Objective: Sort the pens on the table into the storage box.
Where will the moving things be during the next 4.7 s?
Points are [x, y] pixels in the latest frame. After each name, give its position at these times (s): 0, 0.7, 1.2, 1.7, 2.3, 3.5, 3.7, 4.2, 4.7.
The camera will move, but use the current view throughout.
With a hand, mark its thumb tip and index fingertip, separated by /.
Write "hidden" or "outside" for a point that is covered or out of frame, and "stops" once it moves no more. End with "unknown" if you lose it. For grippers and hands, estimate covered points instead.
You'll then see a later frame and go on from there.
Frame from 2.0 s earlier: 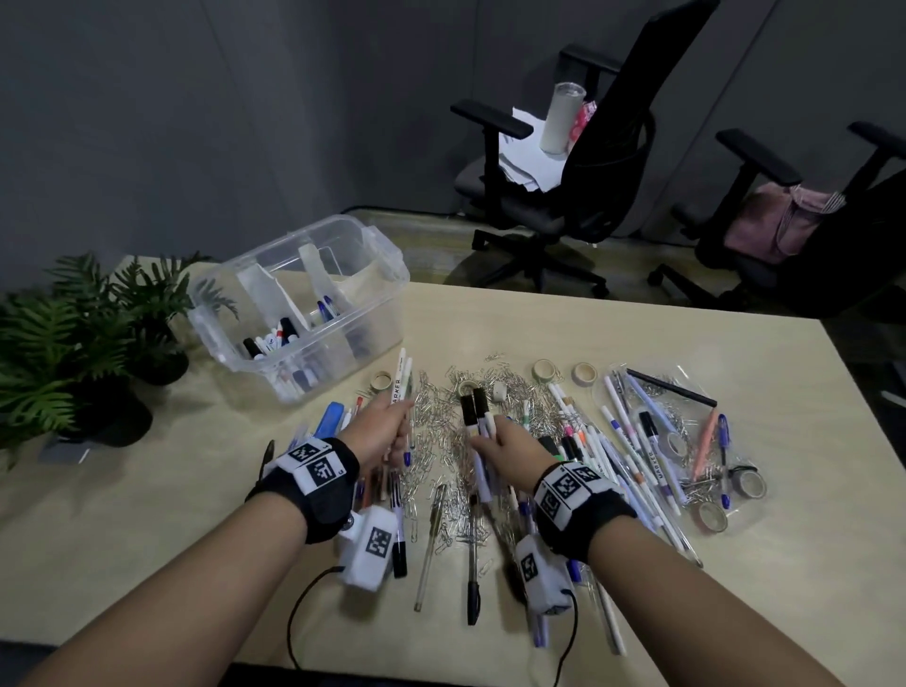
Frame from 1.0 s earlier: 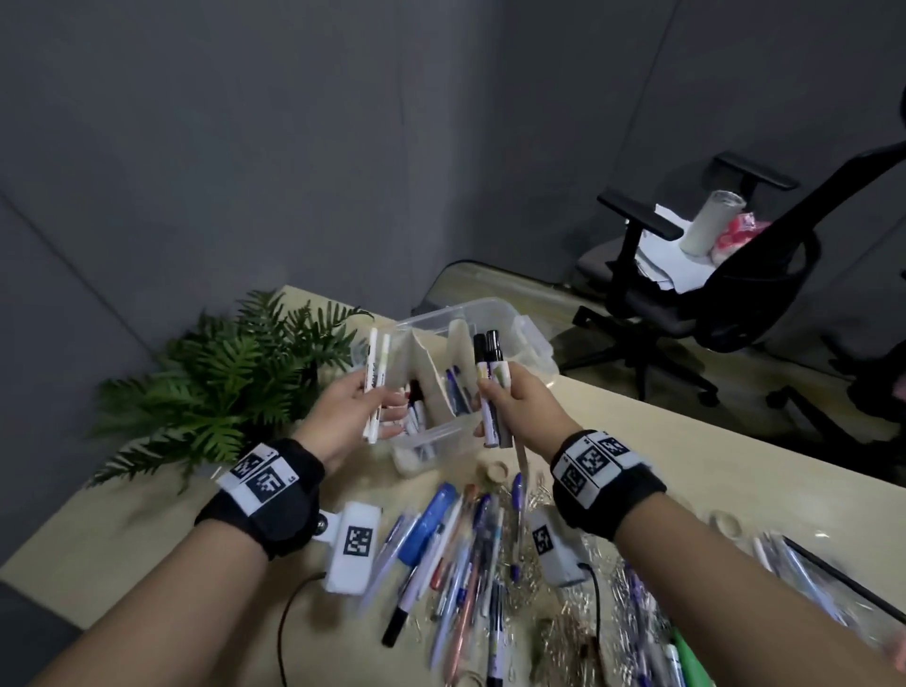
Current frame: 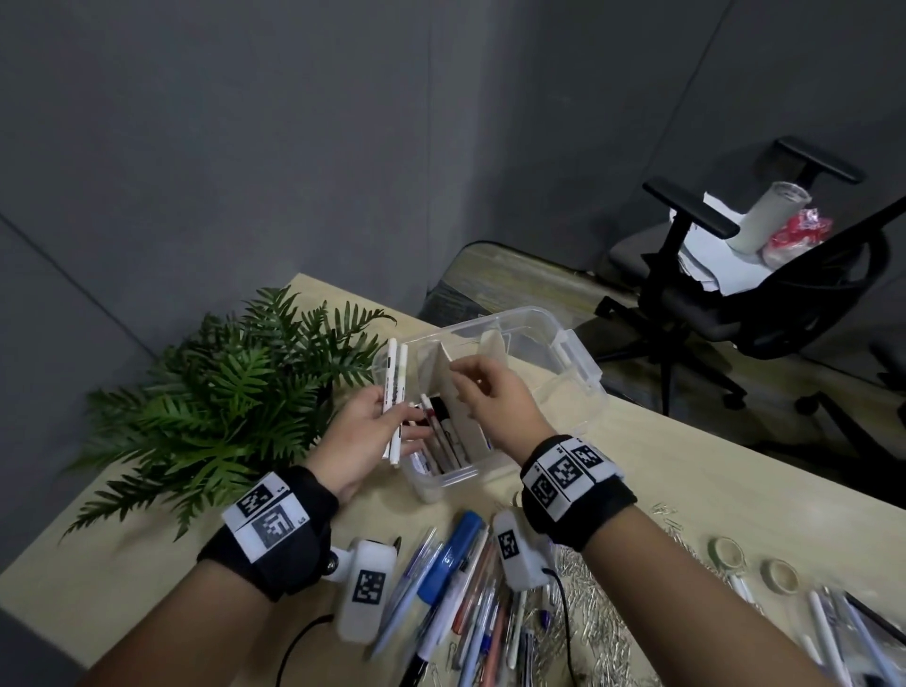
pair of thin white markers: [394, 399] [411, 409] [423, 415] stops
thick blue marker: [450, 557] [450, 557] [450, 557] [450, 557] [463, 523] [454, 559] [463, 559] [478, 527] [481, 527]
lavender marker with black cap: [442, 618] [442, 618] [442, 618] [442, 618] hidden [429, 637] [437, 629] [464, 591] hidden
white pens with blue band: hidden [522, 582] [522, 582] [522, 582] [540, 569] [552, 582] [560, 582] [576, 555] [579, 556]
left hand: [404, 402]/[410, 396] [466, 423]/[467, 417] [435, 569]/[421, 552] [455, 595]/[441, 581] [492, 564]/[475, 564] [480, 587]/[444, 581] [484, 588]/[450, 581] [498, 544]/[475, 544] [495, 546]/[478, 549]
right hand: [456, 373]/[448, 366] [583, 468]/[583, 473] [544, 603]/[555, 603] [497, 595]/[534, 594] [514, 575]/[547, 592] [521, 589]/[543, 586] [530, 594]/[550, 590] [564, 562]/[566, 579] [563, 565]/[570, 576]

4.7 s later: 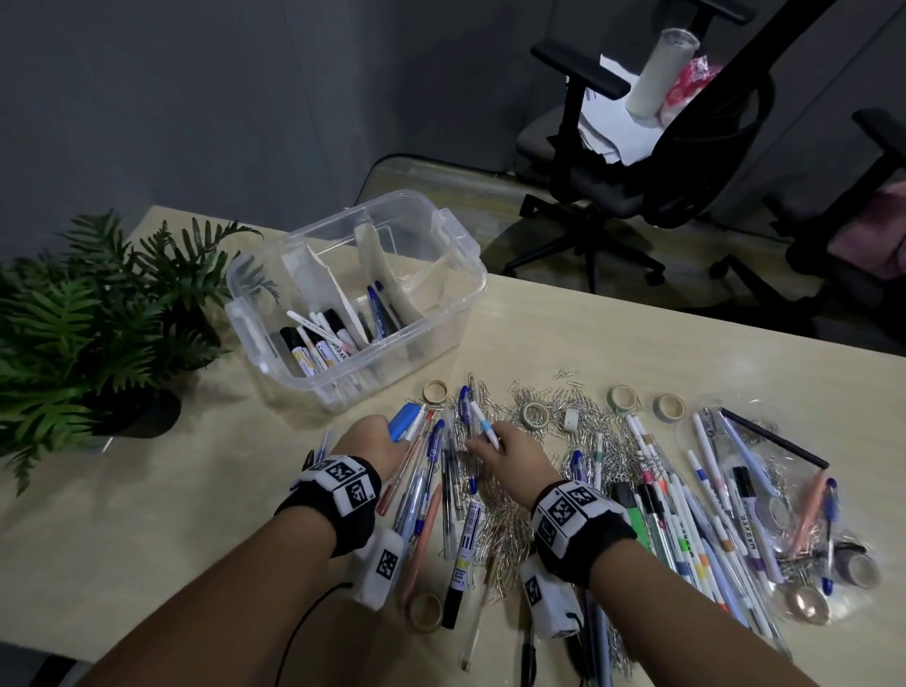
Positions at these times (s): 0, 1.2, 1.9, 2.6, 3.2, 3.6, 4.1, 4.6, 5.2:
thick blue marker: [399, 426] [220, 289] [255, 280] [312, 354] stops
lavender marker with black cap: hidden [279, 334] [301, 310] [328, 340] stops
white pens with blue band: [486, 428] [396, 270] [323, 277] hidden hidden hidden hidden hidden hidden
bunch of light blue and black pens: [321, 498] [321, 498] [321, 498] [321, 498] [319, 494] [324, 456] [330, 467] [381, 440] [337, 288]
clear pen with black cap: hidden [362, 470] [362, 470] [362, 470] [362, 470] [373, 460] [421, 425] [408, 426] [407, 259]
left hand: [407, 438]/[390, 444] [242, 265]/[242, 266] [271, 271]/[259, 255] [275, 331]/[277, 332] [324, 492]/[289, 475] [331, 470]/[299, 477] [345, 466]/[306, 471] [402, 437]/[396, 423] [333, 273]/[333, 280]
right hand: [468, 438]/[477, 447] [384, 287]/[391, 288] [325, 298]/[326, 286] [377, 325]/[383, 341] [351, 460]/[385, 465] [363, 451]/[385, 456] [412, 426]/[424, 430] [388, 402]/[401, 428] [409, 279]/[397, 253]

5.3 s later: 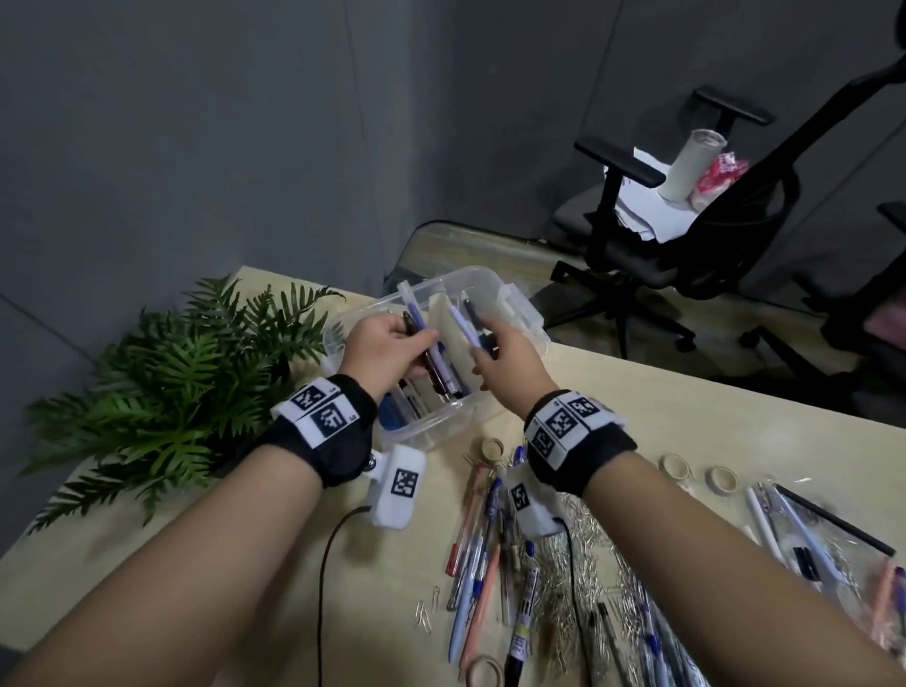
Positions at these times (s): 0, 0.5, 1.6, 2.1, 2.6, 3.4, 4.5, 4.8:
bunch of light blue and black pens: [426, 344] [441, 376] stops
clear pen with black cap: [478, 326] [454, 375] hidden hidden hidden hidden hidden hidden
clear pens with red caps: [463, 527] [463, 527] [463, 527] [485, 493] [472, 492] [495, 446] [416, 328] [448, 366]
clear pen with blue cap: [522, 478] [522, 478] [522, 478] [523, 474] [526, 467] [567, 452] [463, 378] hidden
left hand: [433, 331]/[425, 338] [427, 309]/[425, 333] [496, 517]/[465, 501] [499, 509]/[478, 513] [496, 471]/[491, 483] [520, 442]/[516, 449] [439, 311]/[439, 318] [464, 332]/[445, 340]
right hand: [475, 345]/[474, 316] [470, 326]/[458, 313] [519, 506]/[538, 497] [524, 492]/[537, 496] [527, 484]/[537, 503] [564, 459]/[566, 458] [472, 324]/[468, 335] [538, 329]/[525, 337]

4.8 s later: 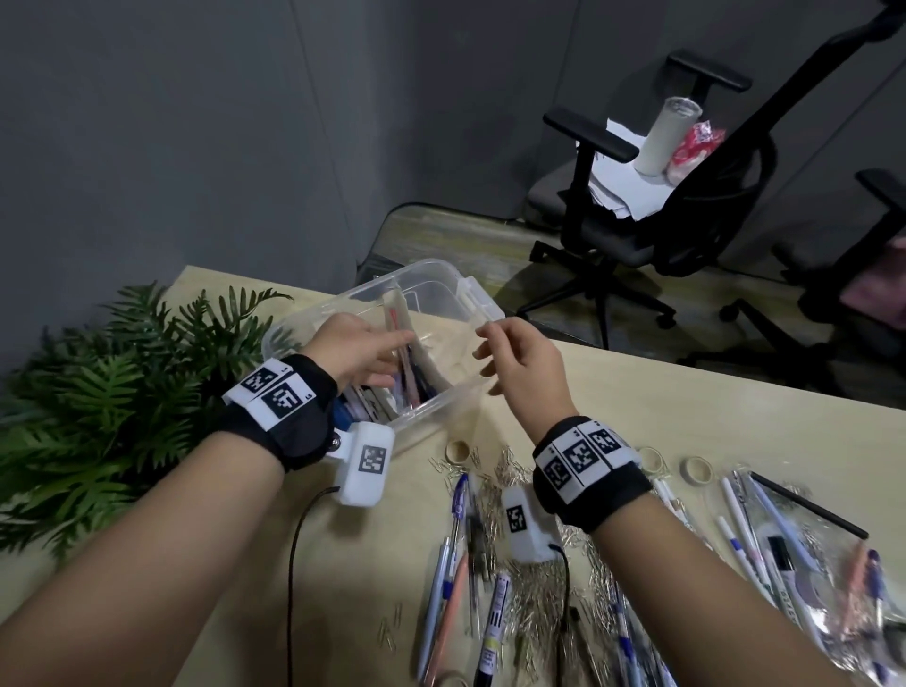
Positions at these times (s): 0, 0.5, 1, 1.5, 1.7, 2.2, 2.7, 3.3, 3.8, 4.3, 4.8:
clear pen with blue cap: [456, 524] [456, 524] [455, 521] [455, 506] [453, 503] [430, 500] [391, 520] [428, 507] [422, 412] [367, 354] [379, 348]
light blue pen: [433, 612] [433, 612] [433, 612] hidden hidden hidden [416, 604] [428, 556] [432, 401] [368, 344] [374, 325]
bunch of clear dark-tipped pens: [476, 569] [476, 569] [479, 537] [483, 490] [481, 477] [494, 473] [501, 495] [516, 468] [490, 368] [413, 322] hidden
left hand: [414, 333]/[396, 342] [464, 471]/[450, 468] [470, 499]/[455, 496] [471, 488]/[455, 499] [465, 478]/[461, 491] [447, 470]/[448, 471] [424, 558]/[393, 543] [440, 529]/[434, 543] [443, 385]/[439, 370] [364, 316]/[365, 321] [377, 303]/[371, 313]
right hand: [492, 327]/[479, 337] [484, 501]/[501, 500] [466, 518]/[494, 516] [481, 502]/[499, 503] [488, 498]/[499, 507] [498, 494]/[504, 504] [493, 525]/[500, 532] [517, 498]/[518, 499] [511, 419]/[502, 414] [423, 344]/[422, 346] [423, 325]/[424, 336]

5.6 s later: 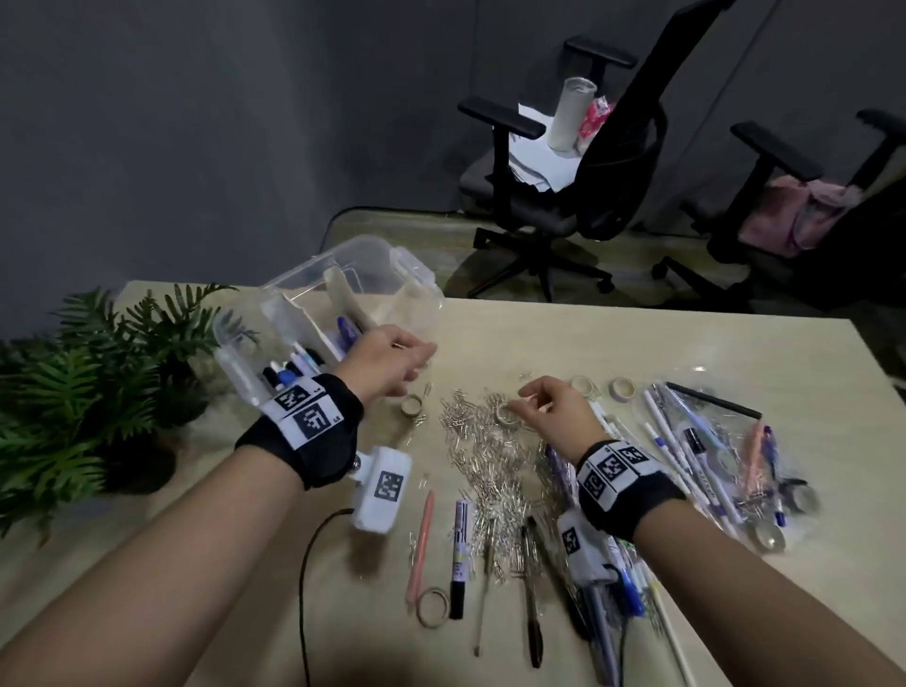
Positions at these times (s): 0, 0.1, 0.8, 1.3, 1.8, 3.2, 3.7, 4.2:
salmon pink pen: [420, 548] [420, 548] [421, 545] [436, 508] [448, 491] [336, 361] [266, 342] [280, 325]
labelled marker with black cap: [459, 558] [459, 558] [459, 558] [459, 558] [459, 554] [351, 362] [281, 341] [291, 318]
bunch of black pens: [532, 595] [532, 595] [532, 595] [554, 559] [543, 523] [391, 321] [312, 284] hidden
left hand: [432, 341]/[422, 347] [449, 387]/[435, 388] [444, 521]/[423, 532] [442, 469]/[440, 481] [473, 516]/[457, 518] [333, 323]/[340, 328] [257, 303]/[268, 311] [263, 284]/[273, 292]
right hand: [506, 400]/[519, 396] [518, 431]/[534, 423] [515, 555]/[550, 545] [519, 520]/[555, 519] [519, 506]/[543, 520] [408, 334]/[399, 322] [344, 309]/[337, 278] [310, 308]/[307, 317]

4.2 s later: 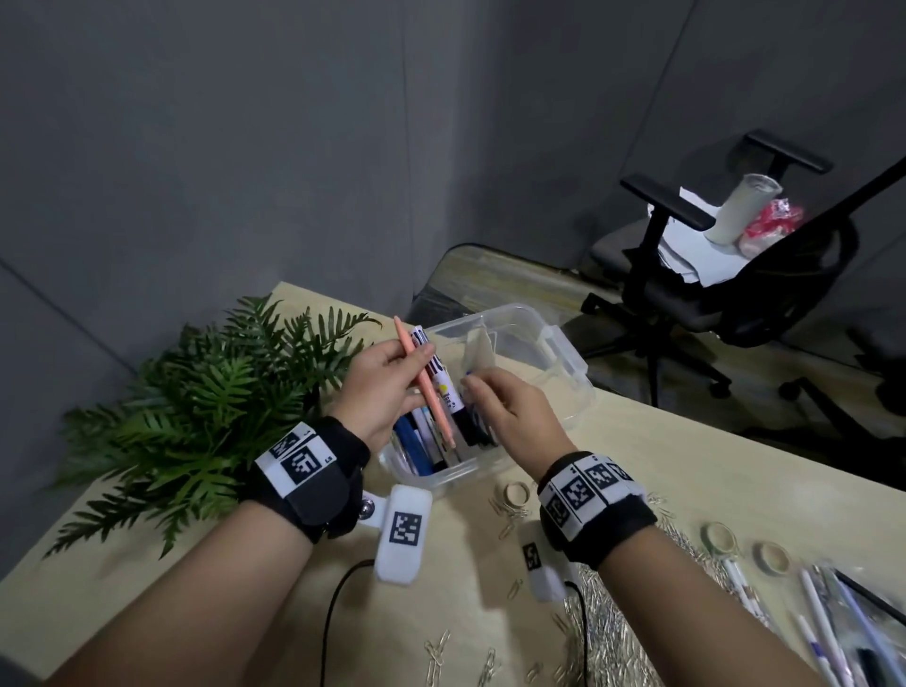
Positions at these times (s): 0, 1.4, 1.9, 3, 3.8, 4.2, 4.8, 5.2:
salmon pink pen: [425, 382] hidden hidden [470, 419] stops
clear gold pen: outside outside outside [579, 637] [598, 546] [586, 541] [593, 553] [619, 553]
blue-capped pen and white pen bunch: hidden hidden hidden [678, 629] [704, 601] [673, 580] [694, 585] [709, 582]
left hand: [430, 345]/[435, 354] [482, 380]/[486, 389] [616, 568]/[592, 555] [614, 636]/[589, 634] [613, 571]/[600, 561] [625, 580]/[599, 564] [637, 598]/[603, 577] [664, 601]/[629, 584]
right hand: [469, 381]/[461, 388] [508, 403]/[514, 383] [658, 639]/[678, 641] [655, 645]/[687, 670] [693, 628]/[703, 631] [666, 602]/[679, 621] [671, 588]/[680, 609] [684, 595]/[693, 601]

